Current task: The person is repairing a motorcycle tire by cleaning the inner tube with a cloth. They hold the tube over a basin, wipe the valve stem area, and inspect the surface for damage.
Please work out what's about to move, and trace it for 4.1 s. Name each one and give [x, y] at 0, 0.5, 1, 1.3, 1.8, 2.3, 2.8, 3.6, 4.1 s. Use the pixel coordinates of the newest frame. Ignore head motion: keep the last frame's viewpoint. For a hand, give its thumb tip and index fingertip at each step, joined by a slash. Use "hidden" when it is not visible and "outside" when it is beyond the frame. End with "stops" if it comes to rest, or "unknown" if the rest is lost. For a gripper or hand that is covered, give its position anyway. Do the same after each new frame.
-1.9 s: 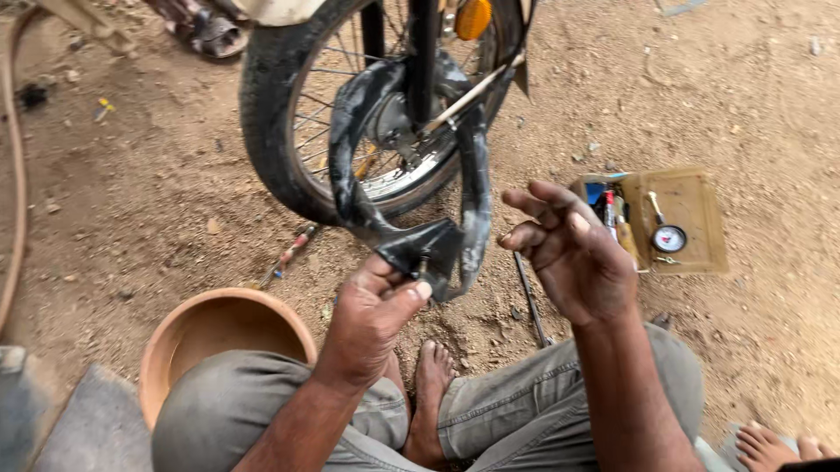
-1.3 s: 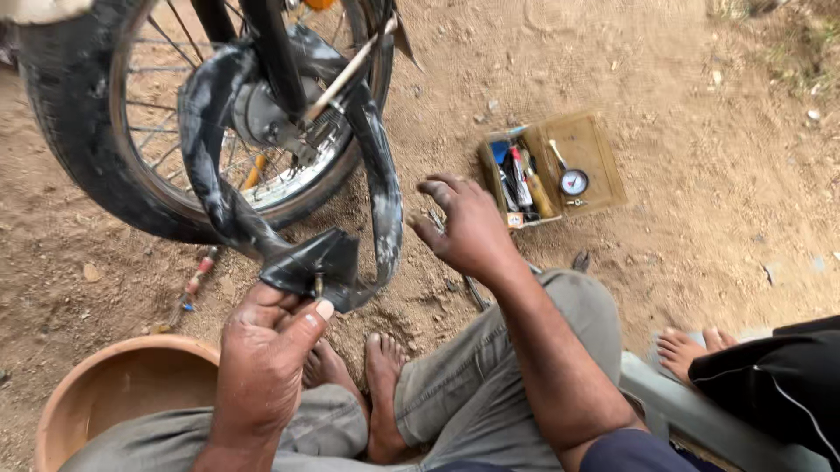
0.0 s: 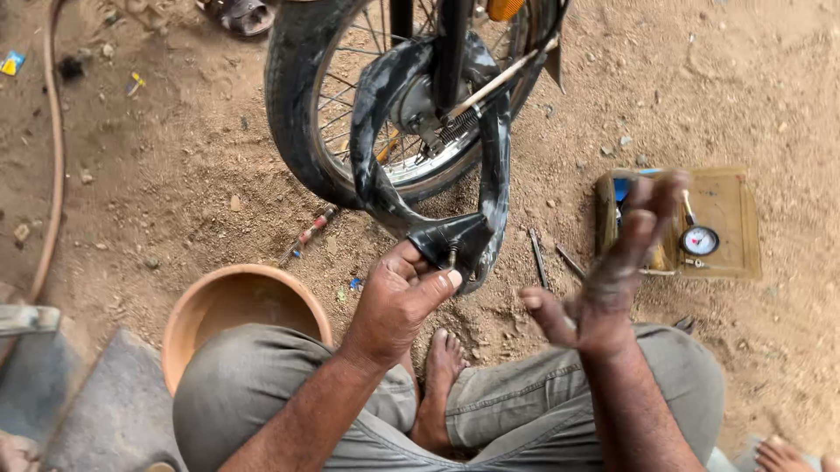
black rubber inner tube: [449, 236] [442, 230] [448, 230] [455, 235] [441, 229] [431, 214] [440, 218] [451, 224] [449, 234]
left hand: [454, 275]/[462, 250] [446, 269]/[451, 244] [450, 270]/[457, 244] [455, 273]/[462, 249] [447, 257]/[452, 241] [383, 215]/[423, 213] [398, 218]/[428, 217] [416, 218]/[445, 226] [410, 222]/[451, 234]
right hand: [526, 282]/[636, 212] [618, 280]/[646, 240] [537, 329]/[526, 286] [518, 227]/[501, 208] [642, 225]/[565, 161] [489, 265]/[545, 181] [484, 234]/[481, 213] [485, 233]/[481, 228] [484, 235]/[473, 229]

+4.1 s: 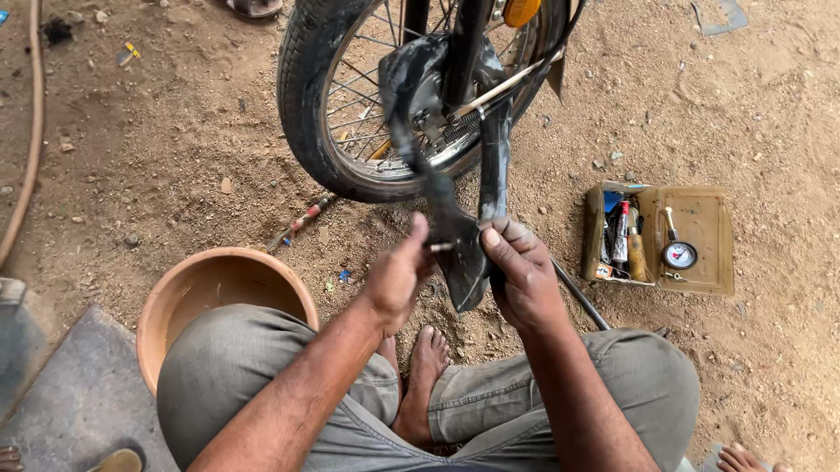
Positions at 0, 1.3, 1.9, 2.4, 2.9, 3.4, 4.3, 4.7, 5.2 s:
black rubber inner tube: [455, 233] [452, 209] [457, 203] [457, 206] [458, 207] [458, 208] [447, 207] [447, 214] [441, 206]
left hand: [418, 219]/[457, 235] [435, 218]/[453, 223] [450, 250]/[451, 241] [454, 258]/[450, 245] [456, 255]/[453, 237] [457, 258]/[454, 239] [449, 250]/[455, 224] [425, 213]/[437, 210] [417, 209]/[429, 205]
right hand: [491, 237]/[480, 230] [495, 234]/[491, 231] [491, 270]/[524, 196] [489, 265]/[549, 174] [488, 270]/[526, 180] [480, 268]/[508, 189] [511, 233]/[506, 197] [489, 242]/[481, 241] [480, 251]/[474, 237]

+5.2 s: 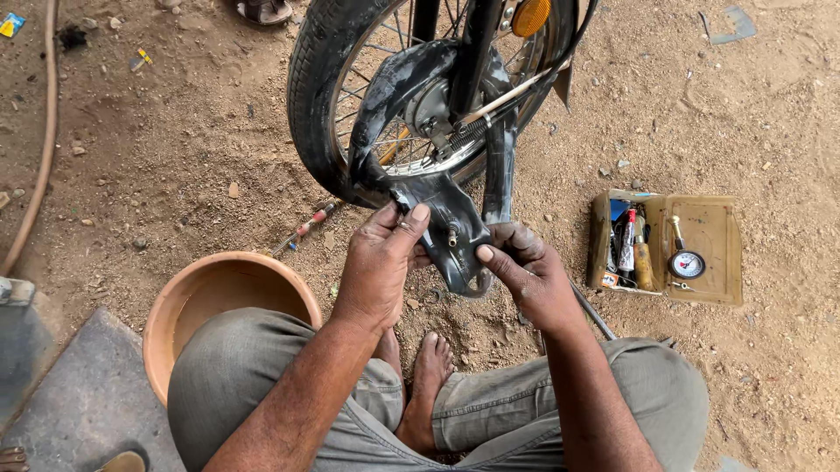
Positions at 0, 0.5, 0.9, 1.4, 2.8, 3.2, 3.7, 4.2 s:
black rubber inner tube: [444, 207] [427, 197] [402, 187] [440, 209] [450, 198] [457, 210] [440, 207] [445, 202]
left hand: [420, 210]/[432, 206] [396, 200]/[409, 191] [395, 196]/[404, 190] [415, 207]/[431, 191] [451, 231]/[437, 182] [452, 233]/[439, 196] [411, 223]/[412, 195] [407, 202]/[412, 194]
right hand: [483, 253]/[477, 238] [457, 282]/[460, 226] [476, 329]/[472, 274] [431, 330]/[429, 271] [504, 223]/[497, 201] [556, 219]/[646, 173] [657, 226]/[668, 199] outside

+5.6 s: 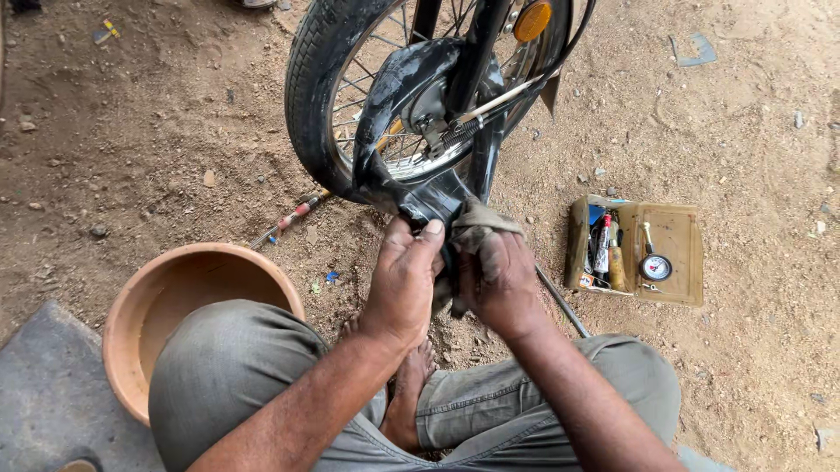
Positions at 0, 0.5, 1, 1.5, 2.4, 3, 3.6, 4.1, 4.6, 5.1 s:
dirty grey-brown cloth: [478, 233] [487, 240] [485, 234] [464, 276] [525, 276] [459, 256] [444, 240] [447, 261] [505, 273] [460, 273]
left hand: [438, 227]/[446, 218] [451, 231]/[458, 210] [452, 229]/[456, 203] [452, 230]/[456, 219] [412, 209]/[425, 188] [407, 209]/[417, 191] [408, 211]/[415, 188] [414, 215]/[419, 198] [415, 208]/[422, 198] [396, 198]/[407, 181]
right hand: [465, 249]/[470, 233] [467, 241]/[472, 242] [466, 253]/[473, 242] [461, 239]/[454, 234] [552, 233]/[554, 208] [460, 282]/[451, 244] [425, 293]/[437, 231] [454, 298]/[442, 255] [528, 257]/[511, 227] [467, 311]/[455, 284]

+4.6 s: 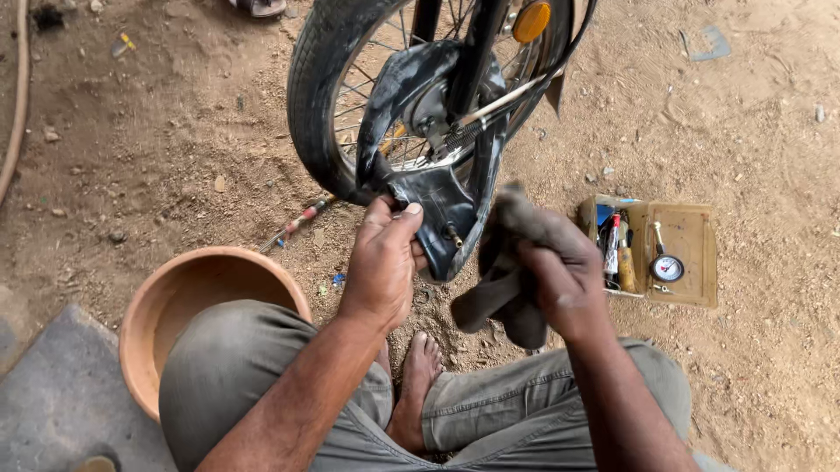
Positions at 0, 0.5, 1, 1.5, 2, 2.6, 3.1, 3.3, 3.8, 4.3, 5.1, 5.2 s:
black rubber inner tube: [433, 201] [426, 190] [429, 194] [432, 192] [433, 194] [429, 190] [434, 180] [430, 183] [422, 189] [423, 190] [425, 194] [430, 193]
dirty grey-brown cloth: [507, 269] [463, 269] [441, 263] [510, 261] [490, 255] [463, 256] [441, 225] [435, 234] [484, 280] [458, 228] [435, 261] [434, 259]
left hand: [414, 205]/[422, 195] [395, 195]/[406, 178] [417, 200]/[425, 185] [404, 200]/[418, 198] [408, 199]/[430, 199] [402, 191]/[423, 195] [411, 195]/[435, 201] [404, 195]/[425, 201] [389, 192]/[409, 196] [412, 202]/[427, 220] [394, 191]/[414, 196] [394, 191]/[413, 199]
right hand: [528, 252]/[511, 222] [469, 306]/[455, 279] [454, 299]/[451, 257] [566, 250]/[543, 219] [508, 255]/[503, 215] [463, 288]/[476, 239] [422, 307]/[439, 228] [427, 299]/[430, 240] [508, 292]/[488, 266] [473, 271]/[461, 221] [445, 298]/[421, 275] [442, 293]/[416, 262]

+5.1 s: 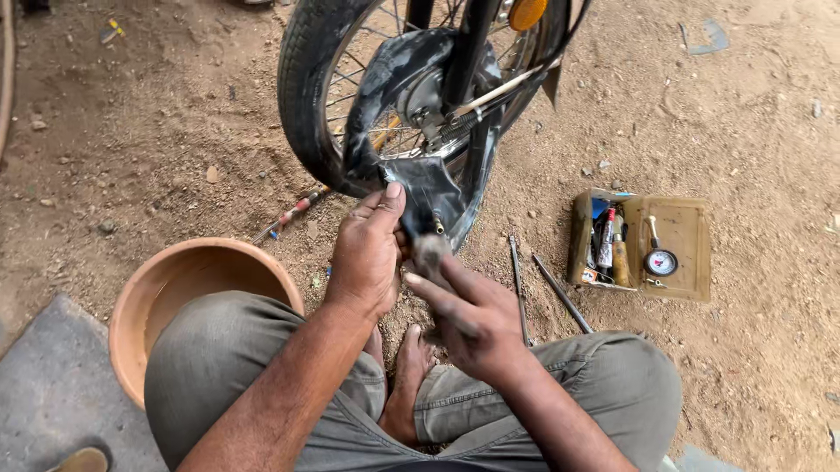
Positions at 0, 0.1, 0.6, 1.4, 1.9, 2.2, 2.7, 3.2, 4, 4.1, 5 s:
black rubber inner tube: [424, 189] [429, 188] [432, 200] [443, 197] [444, 197] [443, 198] [444, 195] [444, 196] [453, 198] [454, 199] [433, 190]
dirty grey-brown cloth: [432, 257] [430, 255] [494, 270] [507, 250] [479, 264] [481, 261] [492, 254] [493, 257] [504, 274] [495, 276] [531, 286]
left hand: [392, 185]/[412, 191] [392, 185]/[411, 194] [400, 192]/[422, 197] [456, 245]/[450, 202] [464, 248]/[453, 209] [461, 246]/[453, 209] [452, 247]/[450, 206] [452, 249]/[454, 205] [453, 253]/[456, 204] [456, 255]/[458, 211] [446, 243]/[441, 212]
right hand: [442, 294]/[417, 271] [439, 289]/[413, 258] [534, 251]/[531, 203] [541, 235]/[549, 214] [490, 252]/[498, 209] [496, 249]/[508, 207] [513, 248]/[526, 206] [510, 248]/[522, 210] [521, 245]/[525, 227] [504, 251]/[514, 235] [581, 232]/[572, 221]

